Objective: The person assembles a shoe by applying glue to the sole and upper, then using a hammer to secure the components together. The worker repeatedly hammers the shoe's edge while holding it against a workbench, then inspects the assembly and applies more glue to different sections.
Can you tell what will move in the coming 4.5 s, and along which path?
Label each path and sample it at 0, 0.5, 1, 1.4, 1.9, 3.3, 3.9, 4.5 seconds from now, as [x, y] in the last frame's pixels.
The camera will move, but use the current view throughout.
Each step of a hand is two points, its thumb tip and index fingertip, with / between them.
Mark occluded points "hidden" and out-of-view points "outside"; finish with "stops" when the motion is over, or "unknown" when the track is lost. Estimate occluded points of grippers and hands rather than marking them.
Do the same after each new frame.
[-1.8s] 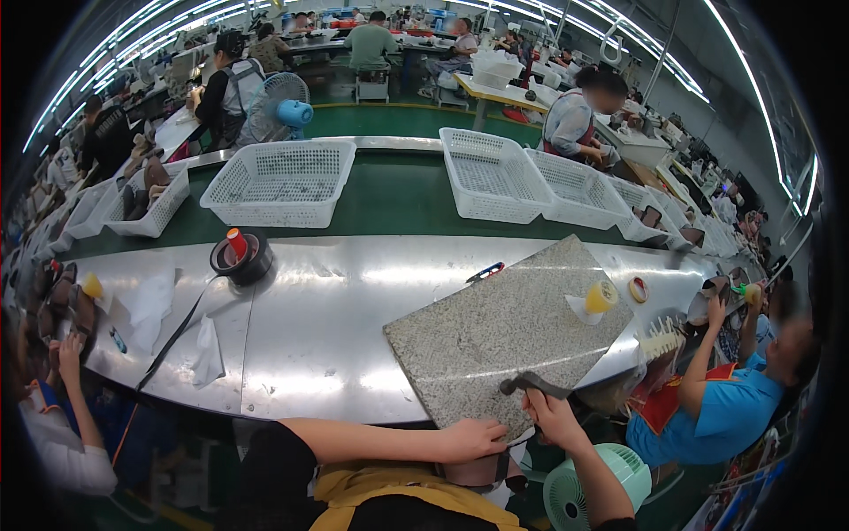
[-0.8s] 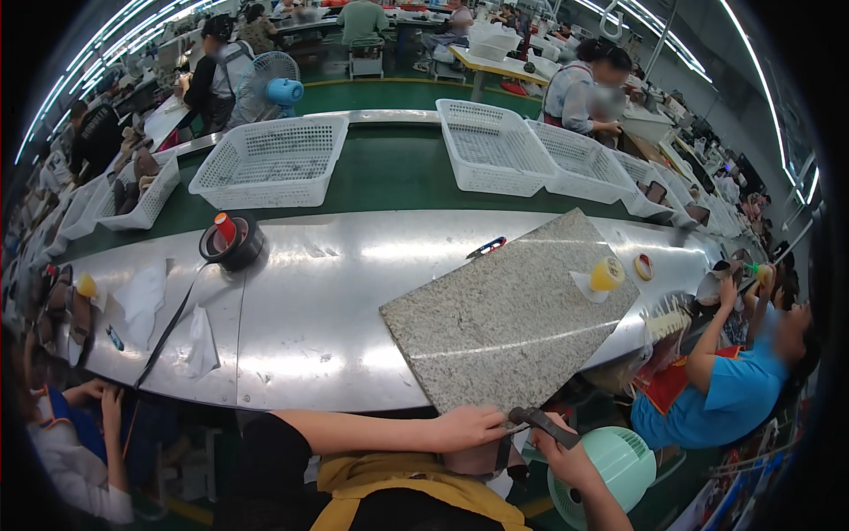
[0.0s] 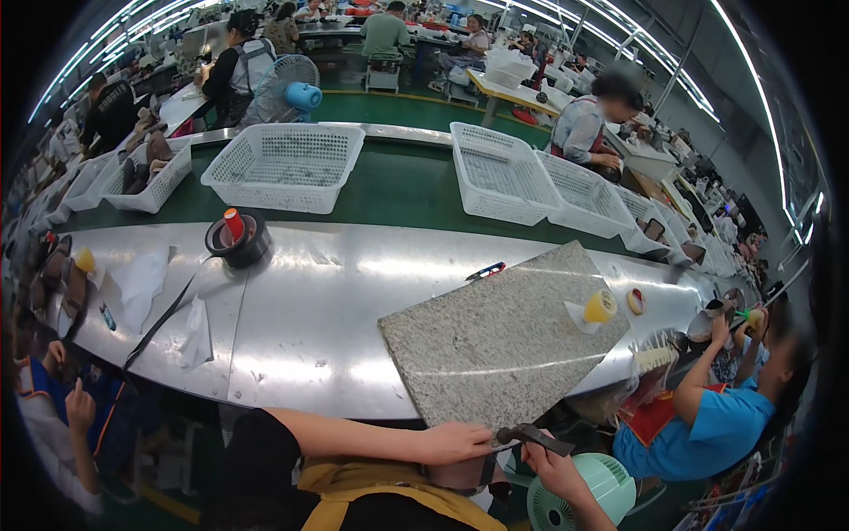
dark metal cobbler's hammer: [533, 437] [526, 450] [525, 452] [526, 451] [519, 455] [516, 466] [528, 461] [512, 460]
left hand: [472, 456]/[490, 448] [470, 454]/[482, 448] [471, 454]/[481, 448] [470, 455]/[480, 448] [469, 457]/[475, 451] [455, 452]/[472, 449] [449, 448]/[465, 447] [445, 446]/[460, 445]
right hand: [530, 445]/[526, 452] [523, 458]/[520, 460] [521, 461]/[518, 462] [517, 461]/[516, 458] [511, 462]/[508, 452] [507, 469]/[504, 453] [507, 468]/[505, 450] [499, 467]/[497, 451]

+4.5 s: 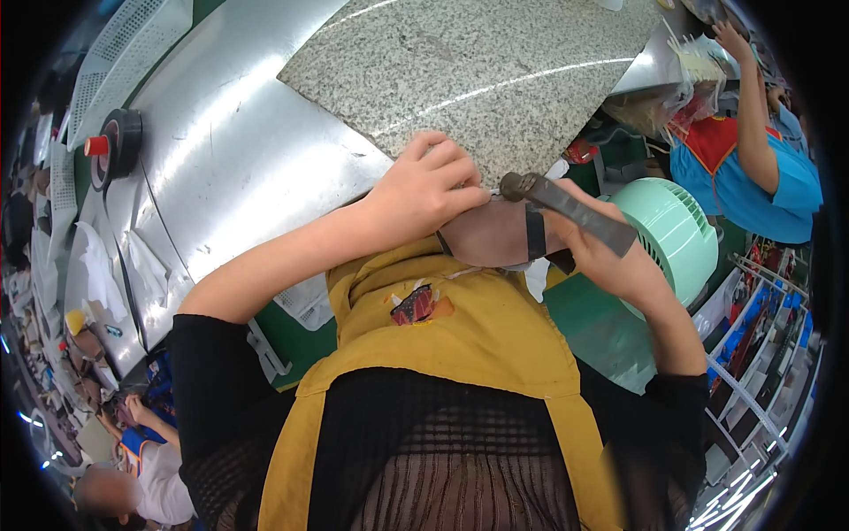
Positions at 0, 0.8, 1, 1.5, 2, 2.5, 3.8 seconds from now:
dark metal cobbler's hammer: [568, 207] [575, 204] [546, 221] [543, 219] [533, 213] [532, 193] [583, 197]
left hand: [462, 201]/[482, 194] [455, 202]/[471, 198] [452, 202]/[469, 192] [444, 204]/[459, 197] [448, 204]/[454, 196] [461, 198]/[457, 194] [513, 207]/[513, 200]
right hand: [551, 222]/[540, 194] [540, 224]/[535, 194] [532, 231]/[524, 205] [528, 229]/[516, 199] [522, 236]/[514, 193] [516, 219]/[510, 190] [545, 216]/[553, 190]

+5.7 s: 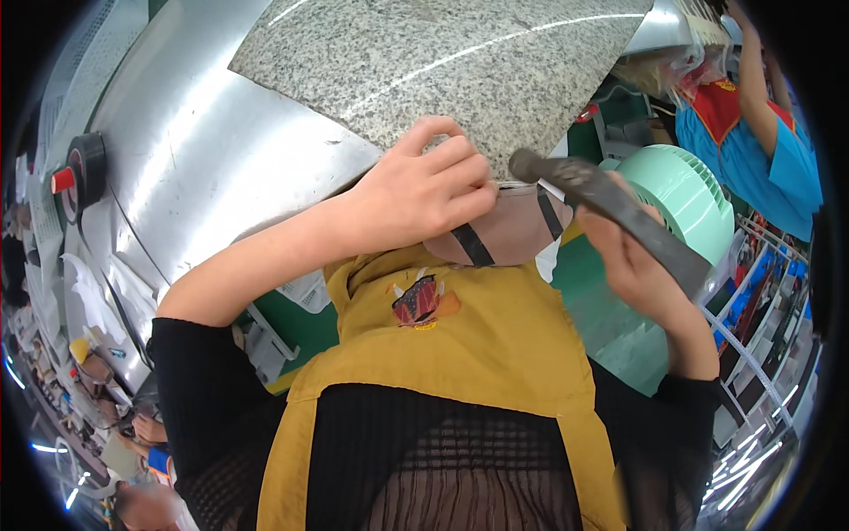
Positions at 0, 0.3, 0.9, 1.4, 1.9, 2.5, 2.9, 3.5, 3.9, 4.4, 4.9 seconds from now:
dark metal cobbler's hammer: [610, 208] [579, 228] [560, 246] [574, 216] [577, 224] [556, 217] [593, 221] [578, 210] [621, 172] [598, 192] [607, 202]
brown shoe upper with black strips: [501, 224] [488, 225] [481, 228] [484, 226] [482, 224] [480, 230] [482, 238] [495, 270] [513, 211] stops
left hand: [459, 196]/[486, 186] [449, 196]/[471, 186] [446, 197]/[469, 186] [441, 197]/[465, 189] [438, 197]/[456, 188] [448, 193]/[455, 184] [481, 192]/[486, 184] [480, 237]/[490, 227] [486, 180]/[492, 169] [479, 195]/[496, 179] [467, 198]/[489, 184]
right hand: [580, 219]/[573, 193] [558, 228]/[546, 199] [545, 257]/[534, 208] [541, 243]/[531, 191] [539, 252]/[526, 188] [528, 235]/[519, 196] [571, 226]/[562, 200] [533, 236]/[532, 203] [585, 192]/[579, 169] [569, 218]/[553, 180] [563, 216]/[554, 180]

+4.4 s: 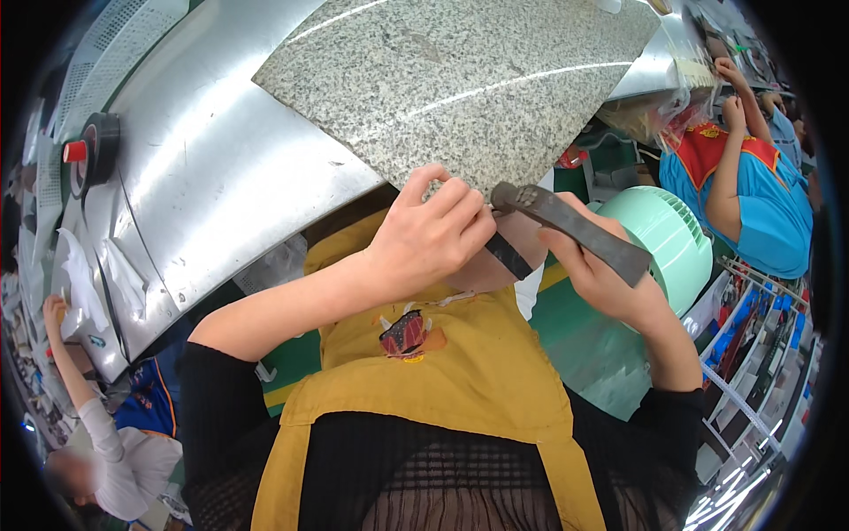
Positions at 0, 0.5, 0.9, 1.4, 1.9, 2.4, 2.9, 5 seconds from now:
dark metal cobbler's hammer: [573, 227] [581, 235] [548, 253] [548, 259] [550, 242] [528, 267] [539, 251] [531, 281]
brown shoe upper with black strips: [499, 250] [495, 249] [482, 257] [480, 258] [478, 257] [474, 257] [474, 258] [465, 261]
left hand: [464, 228]/[481, 214] [453, 231]/[474, 218] [453, 226]/[468, 214] [442, 235]/[464, 223] [439, 227]/[453, 219] [438, 232]/[451, 223] [442, 226]/[445, 220] [435, 236]/[457, 226]
right hand: [545, 251]/[532, 215] [540, 249]/[533, 215] [528, 258]/[524, 226] [539, 261]/[518, 229] [530, 249]/[512, 220] [517, 269]/[507, 232] [520, 264]/[505, 230] [534, 279]/[519, 235]

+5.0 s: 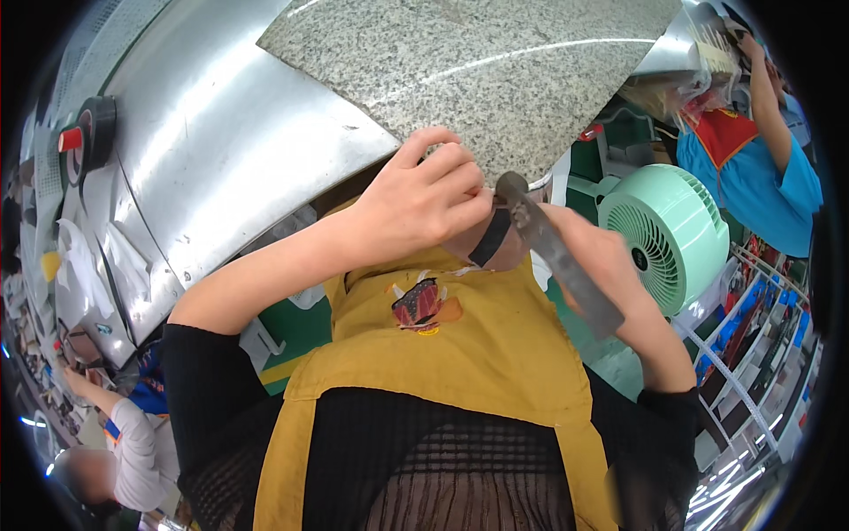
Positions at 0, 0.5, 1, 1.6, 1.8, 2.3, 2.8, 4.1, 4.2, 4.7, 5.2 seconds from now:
dark metal cobbler's hammer: [557, 254] [607, 230] [568, 258] [594, 225] [568, 245] [596, 239] [577, 245] [581, 215] [575, 209] [573, 204] [576, 201]
brown shoe upper with black strips: [487, 231] [494, 227] [489, 234] [492, 232] [486, 233] [492, 233] [489, 232] [486, 215] stops
left hand: [455, 204]/[478, 194] [480, 196]/[492, 190] [470, 201]/[491, 196] [459, 209]/[479, 200] [463, 201]/[480, 193] [471, 200]/[494, 190] [469, 211]/[488, 199] [498, 195]/[508, 182] [499, 193]/[505, 180] [502, 184]/[504, 176] [501, 186]/[503, 180]
right hand: [560, 251]/[545, 206] [573, 236]/[565, 205] [563, 258]/[550, 209] [567, 238]/[554, 210] [555, 239]/[545, 213] [576, 237]/[568, 211] [563, 238]/[555, 212] [568, 228]/[563, 197] [562, 226]/[558, 195] [559, 221]/[557, 193] [561, 219]/[558, 191]

